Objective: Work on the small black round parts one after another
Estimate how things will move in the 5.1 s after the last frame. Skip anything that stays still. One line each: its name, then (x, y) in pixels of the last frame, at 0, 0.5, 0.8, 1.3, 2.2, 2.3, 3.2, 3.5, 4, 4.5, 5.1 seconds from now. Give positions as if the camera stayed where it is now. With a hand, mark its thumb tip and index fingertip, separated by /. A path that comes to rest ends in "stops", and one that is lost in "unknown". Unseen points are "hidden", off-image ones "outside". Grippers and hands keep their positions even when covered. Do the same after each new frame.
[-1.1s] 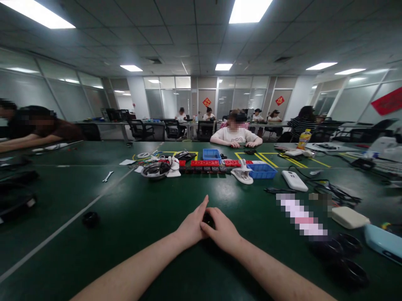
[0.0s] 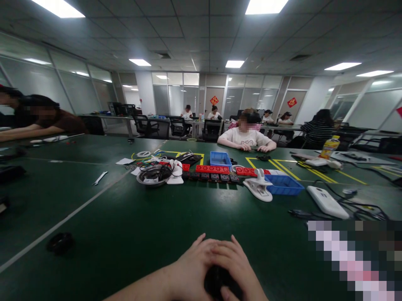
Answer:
small black round part: (220, 282) (222, 272) (218, 278) (221, 282) (218, 280) (215, 279) (223, 273) (219, 279) (221, 284) (223, 274) (216, 285)
left hand: outside/(234, 256) (221, 294)/(218, 268) outside/(222, 270) outside/(231, 256) outside/(221, 271) outside/(222, 271) (226, 299)/(219, 270) outside/(222, 272) outside/(228, 254) outside/(218, 269) outside/(223, 275)
right hand: (217, 292)/(208, 263) (210, 278)/(221, 268) (220, 285)/(211, 279) (218, 292)/(210, 266) (228, 288)/(213, 284) (230, 289)/(215, 291) (215, 274)/(220, 268) (226, 286)/(213, 282) (220, 299)/(212, 277) (215, 275)/(218, 268) (225, 294)/outside

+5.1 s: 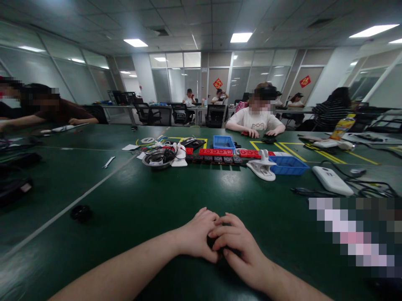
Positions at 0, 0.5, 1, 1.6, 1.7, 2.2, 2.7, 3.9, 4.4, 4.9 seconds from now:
small black round part: (217, 244) (223, 239) (222, 237) (215, 242) (220, 244) (223, 236) (217, 240) (223, 237) (219, 241) (226, 238)
left hand: (219, 262)/(224, 238) (226, 270)/(227, 225) (224, 256)/(218, 233) (219, 261)/(223, 240) (223, 264)/(227, 234) (231, 263)/(220, 231) (220, 257)/(225, 237) (225, 256)/(224, 230) (226, 261)/(228, 229) (234, 270)/(225, 224)
right hand: (226, 249)/(214, 255) (218, 243)/(216, 226) (218, 237)/(219, 230) (226, 245)/(213, 246) (224, 244)/(212, 238) (214, 235)/(221, 230) (226, 240)/(214, 239) (223, 234)/(218, 231) (225, 240)/(216, 241) (220, 234)/(221, 225)

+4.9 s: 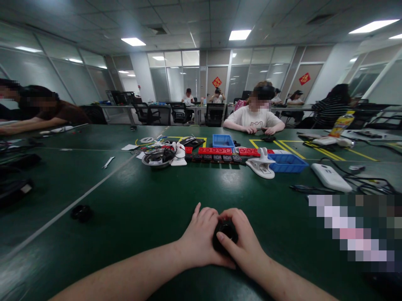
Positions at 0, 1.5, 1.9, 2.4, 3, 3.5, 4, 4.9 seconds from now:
small black round part: (225, 236) (224, 240) (223, 238) (216, 239) (222, 237) (221, 234) (221, 242) (222, 238)
left hand: (233, 267)/(224, 222) (235, 271)/(225, 226) (225, 260)/(226, 232) (218, 259)/(227, 237) (225, 256)/(228, 230) (222, 250)/(223, 231) (222, 262)/(230, 228) (223, 256)/(223, 234)
right hand: (219, 232)/(220, 223) (217, 232)/(221, 228) (218, 233)/(220, 232) (225, 247)/(217, 253) (217, 238)/(216, 226) (222, 233)/(217, 229) (223, 241)/(213, 235) (221, 237)/(216, 235)

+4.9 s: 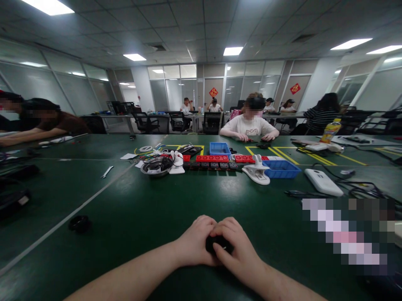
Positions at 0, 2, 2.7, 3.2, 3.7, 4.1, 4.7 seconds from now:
small black round part: (218, 245) (218, 245) (217, 246) (222, 247) (224, 246) (216, 245) (227, 246)
left hand: (220, 263)/(220, 240) (224, 272)/(224, 241) (220, 266)/(224, 243) (221, 276)/(228, 230) (226, 263)/(220, 238) (224, 265)/(224, 243) (235, 286)/(224, 236)
right hand: (217, 243)/(212, 241) (234, 240)/(235, 236) (221, 250)/(211, 237) (219, 262)/(216, 224) (219, 249)/(217, 235) (229, 255)/(213, 251) (225, 244)/(225, 228)

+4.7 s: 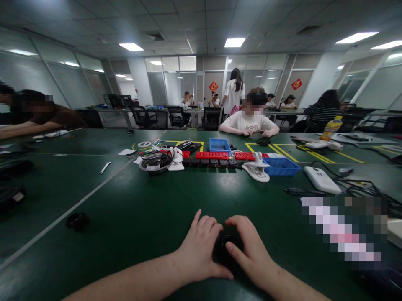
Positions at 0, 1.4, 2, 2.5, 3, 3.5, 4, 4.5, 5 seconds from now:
small black round part: (228, 244) (228, 246) (225, 252) (225, 254) (228, 247) (222, 250) (225, 253) (227, 251) (219, 251)
left hand: (235, 283)/(224, 234) (234, 278)/(228, 234) (226, 271)/(230, 243) (228, 277)/(233, 234) (240, 281)/(221, 240) (223, 270)/(226, 245) (226, 289)/(231, 231) (235, 276)/(224, 242) (223, 273)/(230, 252)
right hand: (227, 243)/(226, 227) (224, 252)/(226, 232) (229, 254)/(219, 248) (226, 261)/(217, 241) (219, 251)/(227, 237) (228, 251)/(215, 246) (223, 264)/(218, 234) (220, 251)/(225, 242) (233, 259)/(216, 263)

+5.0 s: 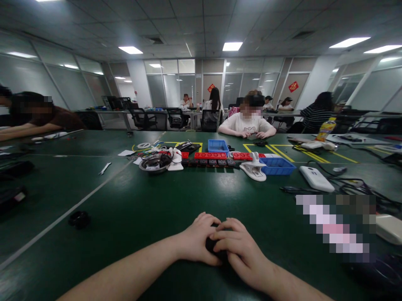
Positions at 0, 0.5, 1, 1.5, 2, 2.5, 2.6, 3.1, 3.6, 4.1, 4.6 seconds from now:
small black round part: (216, 245) (223, 243) (222, 243) (221, 250) (224, 244) (220, 248) (220, 248) (225, 244) (223, 247) (222, 248) (224, 245)
left hand: (220, 266)/(227, 246) (230, 275)/(224, 225) (222, 261)/(224, 236) (222, 272)/(232, 233) (230, 267)/(220, 238) (221, 269)/(229, 241) (221, 268)/(229, 243) (233, 279)/(223, 230) (224, 266)/(224, 243) (226, 270)/(227, 237) (233, 273)/(221, 238)
right hand: (229, 250)/(213, 254) (217, 253)/(217, 230) (223, 247)/(215, 235) (223, 259)/(212, 241) (217, 247)/(221, 237) (228, 253)/(215, 250) (228, 255)/(216, 256) (219, 251)/(219, 231) (226, 248)/(216, 241) (222, 260)/(212, 239) (216, 250)/(221, 236)

